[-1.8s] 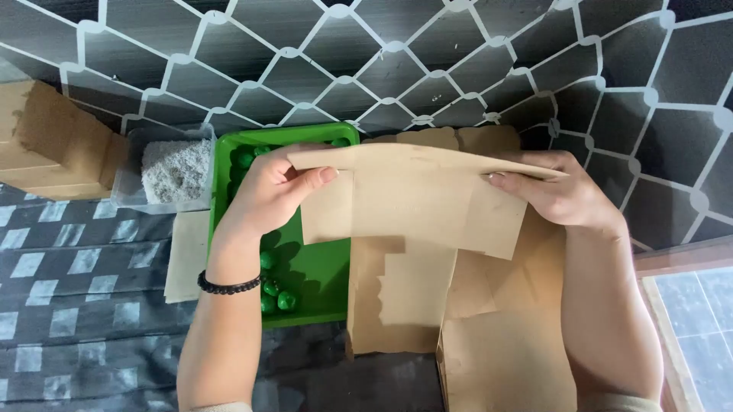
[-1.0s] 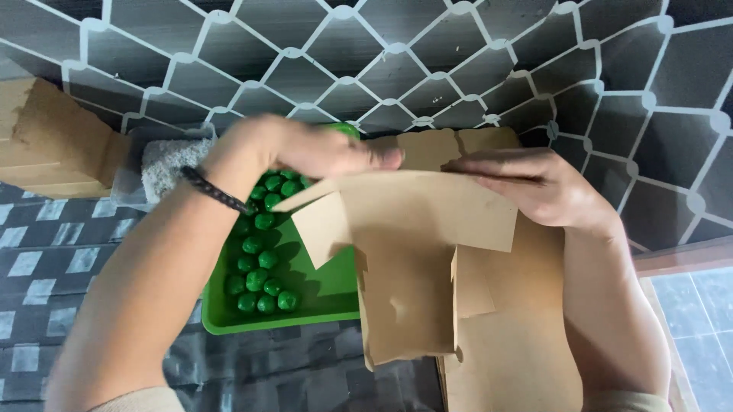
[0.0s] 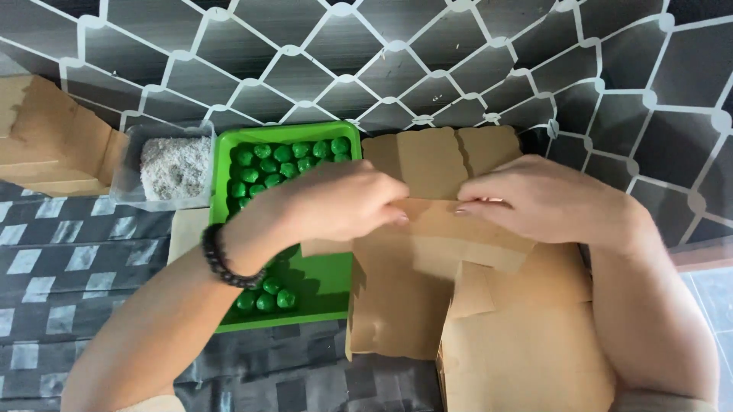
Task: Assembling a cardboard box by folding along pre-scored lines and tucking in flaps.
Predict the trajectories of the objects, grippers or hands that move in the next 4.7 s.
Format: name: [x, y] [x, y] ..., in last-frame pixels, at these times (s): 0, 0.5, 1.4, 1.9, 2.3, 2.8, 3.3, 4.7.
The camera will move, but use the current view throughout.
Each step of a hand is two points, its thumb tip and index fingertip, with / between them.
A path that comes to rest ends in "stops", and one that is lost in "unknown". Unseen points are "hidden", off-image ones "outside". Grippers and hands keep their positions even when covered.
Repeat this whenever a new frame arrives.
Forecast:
brown die-cut cardboard box blank: [410, 252] [412, 253] [396, 245] [397, 229] [395, 232] [392, 248] [398, 244] [428, 209]
left hand: [404, 219]/[370, 226] [396, 209]/[369, 228] [343, 201]/[327, 218] [371, 183]/[355, 193] [402, 165]/[409, 159] [409, 184]/[416, 173] [399, 188]/[409, 156] [373, 152]/[355, 128]
right hand: [463, 209]/[480, 221] [417, 202]/[434, 214] [477, 193]/[481, 206] [461, 174]/[480, 168] [425, 204]/[431, 153] [414, 234]/[401, 174] [425, 192]/[436, 210] [498, 147]/[500, 145]

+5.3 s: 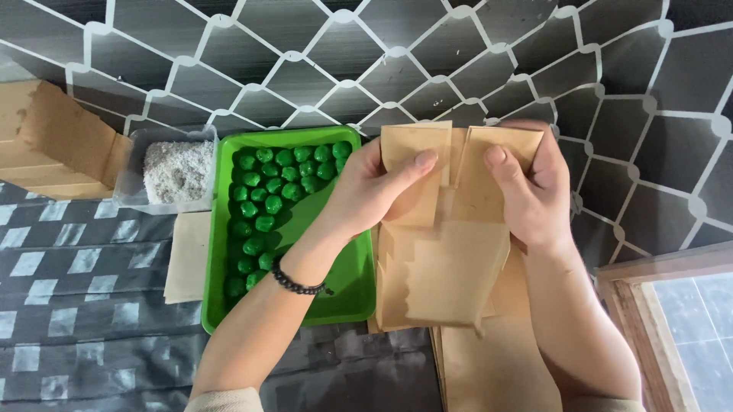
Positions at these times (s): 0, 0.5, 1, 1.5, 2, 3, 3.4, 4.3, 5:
brown die-cut cardboard box blank: [447, 223] [445, 216] [433, 198] [438, 188] [423, 150] [430, 121] [414, 115] [416, 121] [417, 201]
left hand: [438, 158]/[432, 156] [406, 129]/[395, 75] [379, 166]/[364, 77] [353, 142]/[320, 75] [320, 136]/[283, 86] [296, 106]/[277, 92] [376, 156]/[362, 136] [365, 145]/[351, 164] [344, 171]/[347, 162]
right hand: [493, 144]/[500, 130] [501, 132]/[504, 96] [487, 183]/[532, 89] [554, 160]/[543, 87] [496, 160]/[499, 128] [501, 162]/[497, 143] [467, 182]/[468, 179] [462, 142]/[465, 126] [492, 154]/[476, 142]

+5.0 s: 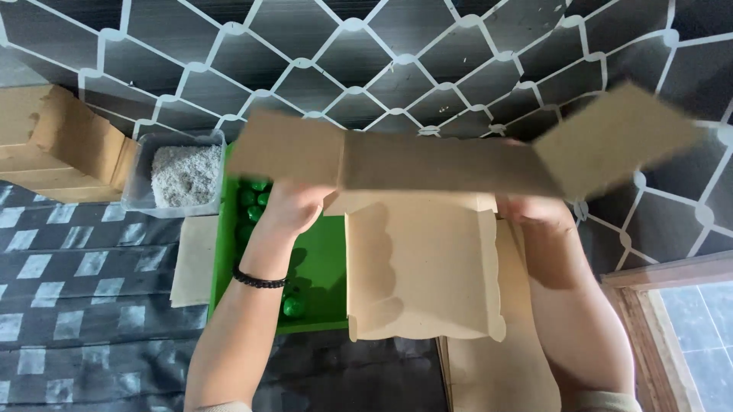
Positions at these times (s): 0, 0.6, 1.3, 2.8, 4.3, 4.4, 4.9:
brown die-cut cardboard box blank: [424, 206] [441, 236] [444, 189] [418, 207] [433, 179] [432, 179] [420, 169]
left hand: [351, 176]/[355, 167] [318, 126]/[371, 160] [404, 193]/[374, 195] [402, 188]/[396, 206] [366, 178]/[392, 192] [366, 178]/[393, 192] [368, 178]/[395, 182]
right hand: [498, 160]/[482, 148] [502, 190]/[476, 187] [551, 169]/[531, 129] [441, 190]/[428, 197] [466, 177]/[468, 182] [466, 177]/[470, 180] [476, 191]/[478, 196]

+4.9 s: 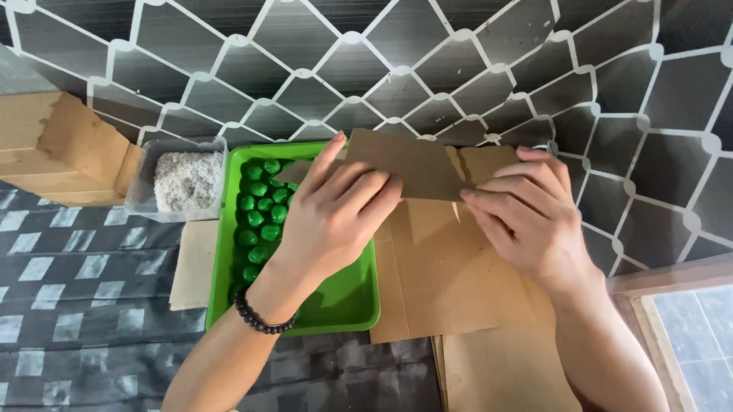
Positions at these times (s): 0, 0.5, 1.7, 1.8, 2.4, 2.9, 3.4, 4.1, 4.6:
brown die-cut cardboard box blank: [415, 174] [422, 188] [430, 205] [420, 210] [416, 228] [413, 262] [411, 262] [409, 242] [417, 256]
left hand: [364, 182]/[390, 186] [398, 210]/[408, 214] [377, 171]/[374, 129] [368, 165]/[372, 123] [368, 192]/[362, 190] [349, 188]/[374, 183] [368, 207]/[373, 192] [393, 207]/[380, 214] [394, 213]/[398, 221]
right hand: [469, 196]/[471, 201] [489, 138]/[482, 120] [486, 175]/[531, 94] [473, 185]/[478, 157] [481, 201]/[466, 192] [475, 202]/[448, 190] [511, 212]/[433, 210] [423, 212]/[425, 209] [421, 210]/[430, 218]

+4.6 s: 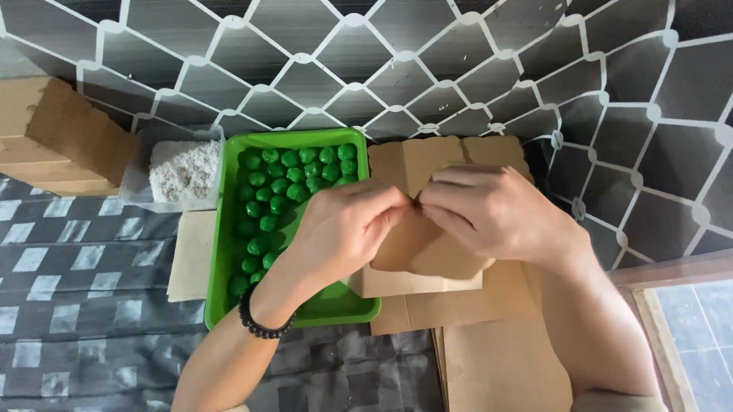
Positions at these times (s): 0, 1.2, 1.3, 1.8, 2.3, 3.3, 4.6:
brown die-cut cardboard box blank: [421, 250] [419, 237] [416, 234] [412, 230] [409, 217] [413, 252] [414, 275]
left hand: [398, 205]/[402, 213] [391, 203]/[384, 203] [389, 198]/[379, 203] [375, 196]/[369, 199] [347, 168]/[345, 184] [372, 169]/[368, 134] [359, 170]/[362, 164]
right hand: [426, 202]/[435, 210] [463, 194]/[474, 205] [467, 198]/[463, 200] [475, 192]/[499, 196] [474, 221]/[475, 147] [484, 164]/[482, 141] [478, 171]/[452, 172]

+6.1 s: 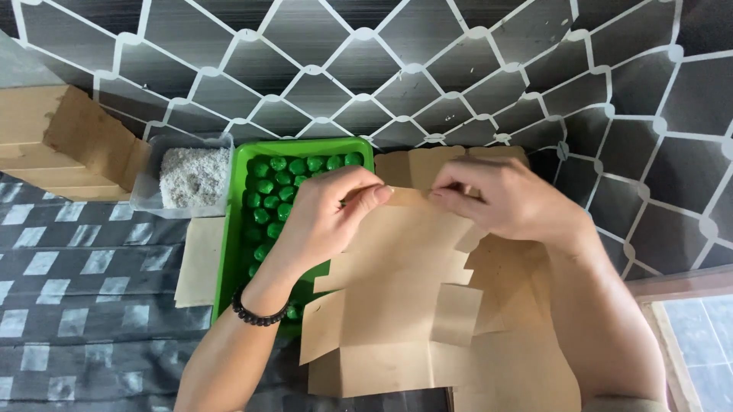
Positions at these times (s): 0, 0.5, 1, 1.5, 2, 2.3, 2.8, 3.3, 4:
brown die-cut cardboard box blank: [394, 286] [406, 291] [404, 292] [406, 285] [408, 242] [379, 189] [409, 173] [434, 161] [432, 175]
left hand: [384, 189]/[385, 199] [405, 211]/[402, 205] [388, 207]/[384, 217] [372, 199]/[371, 208] [334, 160]/[336, 158] [258, 140]/[265, 141] [279, 112]/[267, 96] [402, 270]/[444, 232] [382, 243]/[392, 249]
right hand: [439, 195]/[442, 197] [425, 196]/[435, 211] [441, 204]/[446, 210] [450, 185]/[474, 201] [471, 180]/[472, 164] [494, 210]/[523, 144] [491, 190]/[500, 168] [497, 209]/[522, 180] [521, 206]/[517, 190]

